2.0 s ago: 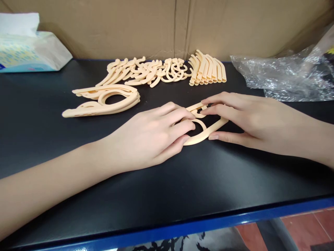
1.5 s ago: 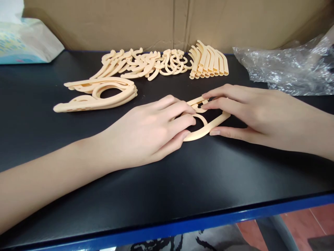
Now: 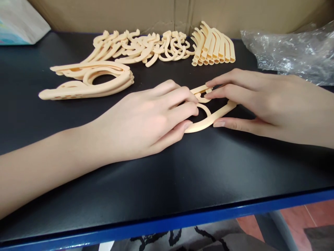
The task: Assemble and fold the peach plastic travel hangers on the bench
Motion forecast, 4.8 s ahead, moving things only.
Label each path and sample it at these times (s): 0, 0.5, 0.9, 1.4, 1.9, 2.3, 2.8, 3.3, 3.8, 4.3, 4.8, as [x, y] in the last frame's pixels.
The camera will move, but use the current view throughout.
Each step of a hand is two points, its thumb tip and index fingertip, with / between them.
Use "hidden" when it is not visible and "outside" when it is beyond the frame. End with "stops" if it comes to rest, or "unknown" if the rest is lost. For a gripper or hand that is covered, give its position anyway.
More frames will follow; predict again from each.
left hand: [190, 125]/[192, 121] [189, 125]/[191, 119] [189, 124]/[192, 118] [189, 125]/[192, 118] [190, 125]/[191, 117] [190, 125]/[191, 117] [191, 124]/[191, 115] [188, 123]/[189, 114] [190, 123]/[192, 119] [188, 122]/[195, 116] [190, 126]/[194, 117]
right hand: [218, 122]/[206, 106] [219, 126]/[209, 105] [220, 123]/[210, 105] [219, 122]/[208, 101] [220, 123]/[208, 101] [220, 124]/[209, 101] [219, 124]/[208, 101] [222, 126]/[206, 100] [217, 123]/[204, 103] [220, 118]/[211, 115] [218, 121]/[215, 118]

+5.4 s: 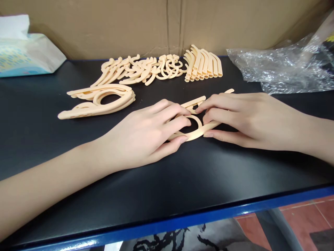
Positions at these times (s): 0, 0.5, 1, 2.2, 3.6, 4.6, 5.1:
right hand: [208, 132]/[209, 129] [209, 134]/[209, 128] [209, 135]/[209, 128] [211, 134]/[206, 126] [212, 137]/[210, 132] [211, 143]/[212, 134] [213, 143]/[215, 134]

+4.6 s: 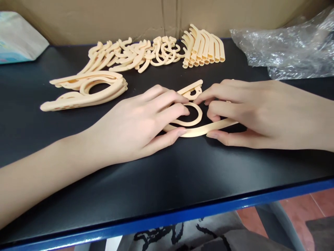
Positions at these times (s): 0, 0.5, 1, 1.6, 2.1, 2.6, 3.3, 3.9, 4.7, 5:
left hand: [183, 133]/[184, 118] [181, 131]/[186, 119] [182, 129]/[187, 120] [183, 131]/[184, 118] [183, 122]/[182, 113] [182, 125]/[181, 115] [180, 129]/[185, 121] stops
right hand: [211, 134]/[212, 125] [213, 134]/[215, 125] [212, 134]/[216, 125] [213, 132]/[219, 123] [213, 134]/[212, 120] [214, 132]/[216, 121] [211, 132]/[204, 122] [211, 131]/[205, 122] [210, 130]/[206, 122] [210, 128]/[206, 118]

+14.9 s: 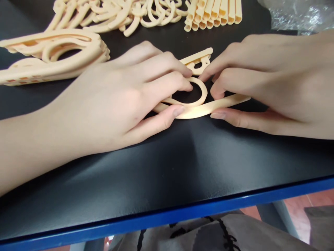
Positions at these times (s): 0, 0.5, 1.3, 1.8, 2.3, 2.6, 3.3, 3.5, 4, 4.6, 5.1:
right hand: [220, 113]/[224, 103] [224, 105]/[215, 104] [216, 109]/[210, 101] [216, 111]/[210, 102] [219, 118]/[214, 105] [225, 118]/[216, 104] [220, 114]/[221, 103] [219, 115]/[217, 104] [222, 113]/[222, 105] [220, 113]/[220, 105] [223, 114]/[219, 103]

